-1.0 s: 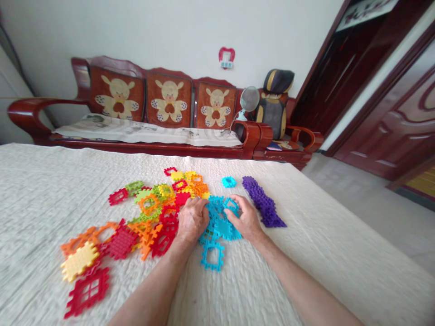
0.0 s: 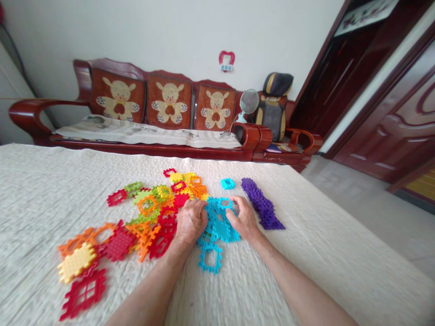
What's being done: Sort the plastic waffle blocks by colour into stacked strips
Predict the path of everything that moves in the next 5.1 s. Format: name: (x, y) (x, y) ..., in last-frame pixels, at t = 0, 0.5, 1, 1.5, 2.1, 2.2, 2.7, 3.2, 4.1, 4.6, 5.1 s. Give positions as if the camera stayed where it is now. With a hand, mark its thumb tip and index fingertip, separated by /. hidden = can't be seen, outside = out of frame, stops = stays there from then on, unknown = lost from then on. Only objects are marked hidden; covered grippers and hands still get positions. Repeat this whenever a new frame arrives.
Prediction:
blue open-frame waffle block: (226, 204) (228, 202) (229, 198) (228, 181) stops
solid blue waffle block: hidden hidden (230, 214) (230, 214) (230, 214) (230, 214) (224, 209) (219, 205) (234, 199) stops
left hand: (202, 207)/(207, 205) (202, 207)/(207, 205) (201, 207)/(208, 206) (202, 207)/(208, 206) (202, 208)/(208, 206) (201, 208)/(208, 206) (201, 206)/(207, 202) (210, 210)/(216, 201) (213, 211)/(215, 207) stops
right hand: (230, 209)/(230, 199) (231, 209)/(229, 196) (230, 203)/(224, 193) (233, 188)/(224, 180) (230, 190)/(219, 179) (229, 190)/(219, 178) (219, 207)/(219, 194) (220, 210)/(212, 194) (240, 199)/(237, 199) (231, 208)/(232, 199) (228, 204)/(231, 197)

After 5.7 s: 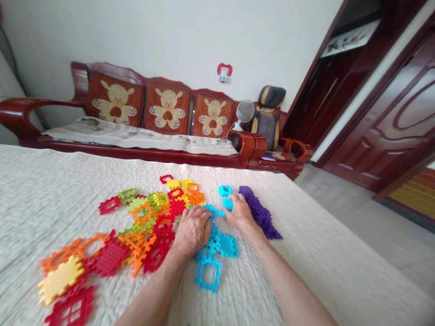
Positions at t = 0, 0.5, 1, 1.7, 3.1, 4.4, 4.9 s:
solid blue waffle block: (228, 205) (230, 202) (227, 193) (227, 193) (228, 194) (228, 194) hidden
blue cut-out waffle block: (214, 211) (214, 211) (214, 211) (214, 211) (219, 210) (223, 210) (229, 193)
left hand: (210, 220)/(213, 217) (210, 220)/(213, 217) (210, 220)/(213, 217) (210, 220)/(213, 216) (198, 213)/(204, 206) (200, 214)/(205, 208) (200, 215)/(206, 209)
right hand: (225, 209)/(227, 198) (227, 206)/(230, 192) (226, 199)/(229, 187) (225, 199)/(229, 187) (217, 208)/(216, 213) (220, 216)/(225, 208) (224, 199)/(232, 186)

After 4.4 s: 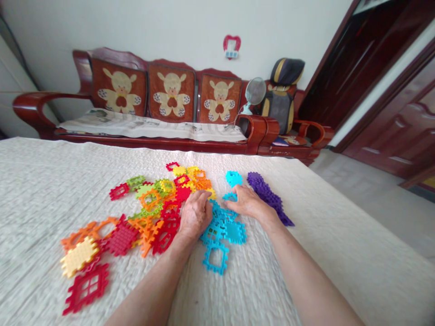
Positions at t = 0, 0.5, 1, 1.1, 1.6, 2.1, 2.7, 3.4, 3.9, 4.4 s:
blue cut-out waffle block: (230, 197) (237, 180) stops
blue wide-frame waffle block: (216, 257) (216, 257) (216, 257) (216, 257) (216, 257) (216, 257) (216, 257) (219, 246) (216, 232) (219, 223)
left hand: (207, 201)/(212, 195) (207, 201)/(213, 195) (207, 201)/(213, 196) (207, 201)/(213, 196) (208, 201)/(214, 197) (205, 199)/(212, 195) (215, 202)/(217, 205) (220, 229)/(220, 218) (223, 245)/(218, 217) (224, 225)/(218, 204)
right hand: (228, 202)/(233, 195) (232, 185)/(240, 172) (231, 184)/(240, 173) (231, 184)/(240, 173) (233, 183)/(238, 173) (237, 208)/(234, 201) (236, 209)/(230, 210) (241, 207)/(233, 207) stops

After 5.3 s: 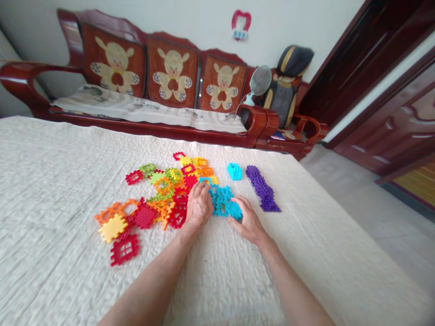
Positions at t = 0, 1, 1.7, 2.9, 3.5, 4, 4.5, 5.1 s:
blue square waffle block: (234, 209) (239, 182) (240, 174) stops
left hand: (208, 194)/(211, 187) (208, 195)/(212, 187) (209, 195)/(213, 187) (209, 197)/(213, 188) (207, 193)/(205, 182) (210, 193)/(204, 180) (211, 194)/(207, 179) (212, 194)/(208, 178)
right hand: (232, 216)/(231, 200) (235, 181)/(237, 179) (235, 175)/(242, 170) (213, 182)/(210, 178) (213, 183)/(209, 176) (210, 184)/(208, 180) (209, 189)/(206, 181) (208, 188)/(207, 179)

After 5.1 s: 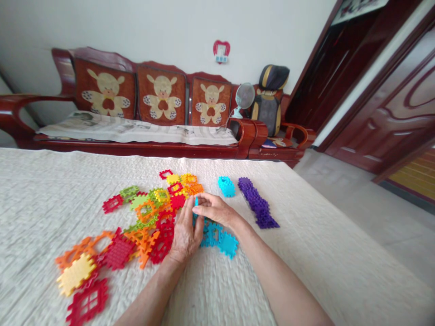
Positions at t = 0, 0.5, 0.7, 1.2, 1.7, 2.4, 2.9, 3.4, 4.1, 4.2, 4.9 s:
blue window waffle block: (196, 205) (230, 188) (230, 188) (227, 188) (226, 190) (226, 190) (226, 190) (226, 190) hidden hidden hidden
blue window waffle block: hidden (201, 211) (201, 211) (201, 211) (202, 209) (194, 203) (191, 205) (195, 209) (230, 190) stops
left hand: (200, 215)/(194, 197) (198, 215)/(196, 199) (198, 215)/(198, 200) (195, 215)/(200, 204) (193, 215)/(197, 203) stops
right hand: (194, 208)/(193, 198) (226, 190)/(233, 183) (225, 190)/(232, 182) (223, 189)/(230, 180) (205, 206)/(210, 205) (201, 200)/(204, 200) (197, 210)/(197, 205) (199, 207)/(198, 200) (226, 191)/(233, 185) (226, 191)/(232, 186) (226, 208)/(226, 206)

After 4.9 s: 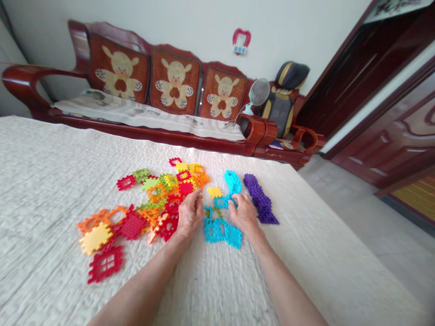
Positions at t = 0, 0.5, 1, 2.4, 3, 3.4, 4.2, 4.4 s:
blue arched-window waffle block: (222, 202) (218, 202) (213, 203) (216, 198) (224, 200) (239, 188) stops
left hand: (199, 200)/(202, 191) (194, 198)/(200, 190) (195, 198)/(200, 191) (204, 200)/(208, 200) (209, 205)/(211, 202) stops
right hand: (232, 200)/(231, 198) (224, 206)/(221, 195) (219, 205)/(213, 203) (223, 196)/(219, 191) (216, 199)/(220, 190) (236, 191)/(241, 183) (232, 190)/(240, 181) (231, 193)/(240, 181)

